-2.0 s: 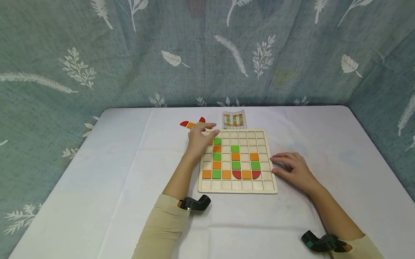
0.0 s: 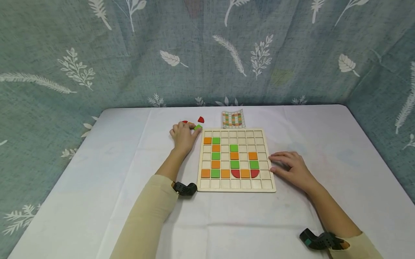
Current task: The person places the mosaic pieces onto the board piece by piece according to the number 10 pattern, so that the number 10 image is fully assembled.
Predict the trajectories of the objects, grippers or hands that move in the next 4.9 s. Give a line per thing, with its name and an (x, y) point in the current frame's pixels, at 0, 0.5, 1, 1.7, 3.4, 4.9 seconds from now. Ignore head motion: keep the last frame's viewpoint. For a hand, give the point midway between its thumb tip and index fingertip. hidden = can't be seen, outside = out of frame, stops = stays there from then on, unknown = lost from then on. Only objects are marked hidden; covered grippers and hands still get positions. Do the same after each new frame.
green square tile: (198, 127) (202, 129) (215, 131) (242, 139) (252, 148) (252, 148)
left hand: (191, 127) (195, 129) (208, 132) (235, 141) (228, 136) (176, 124)

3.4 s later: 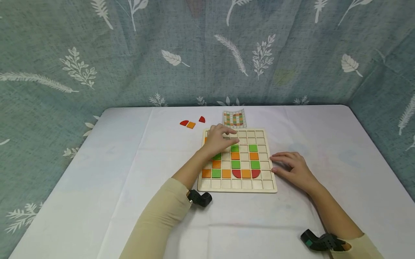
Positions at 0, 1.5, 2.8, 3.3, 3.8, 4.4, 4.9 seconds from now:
red quarter-circle tile: (184, 123) (184, 124) (198, 133) (216, 135) (234, 137) stops
left hand: (230, 136) (177, 124) (193, 134) (211, 136) (228, 138) stops

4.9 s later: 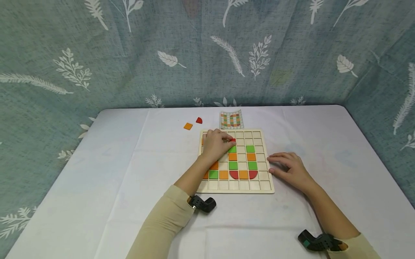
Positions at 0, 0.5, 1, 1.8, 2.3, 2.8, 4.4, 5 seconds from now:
orange square tile: (188, 126) (188, 126) (188, 126) (188, 126) (194, 128) (208, 127) (241, 141) (241, 142)
left hand: (227, 141) (217, 133) (201, 127) (180, 126) (186, 128) (200, 127) (233, 140) (221, 133)

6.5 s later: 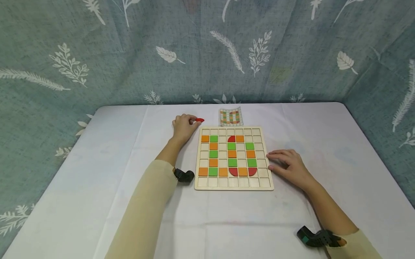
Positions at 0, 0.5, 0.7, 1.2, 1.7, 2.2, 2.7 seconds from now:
red quarter-circle tile: (200, 120) (198, 125) (200, 123) (220, 127) (243, 132) (250, 138) (250, 138)
left hand: (191, 121) (190, 125) (192, 124) (211, 127) (233, 132) (241, 137) (240, 137)

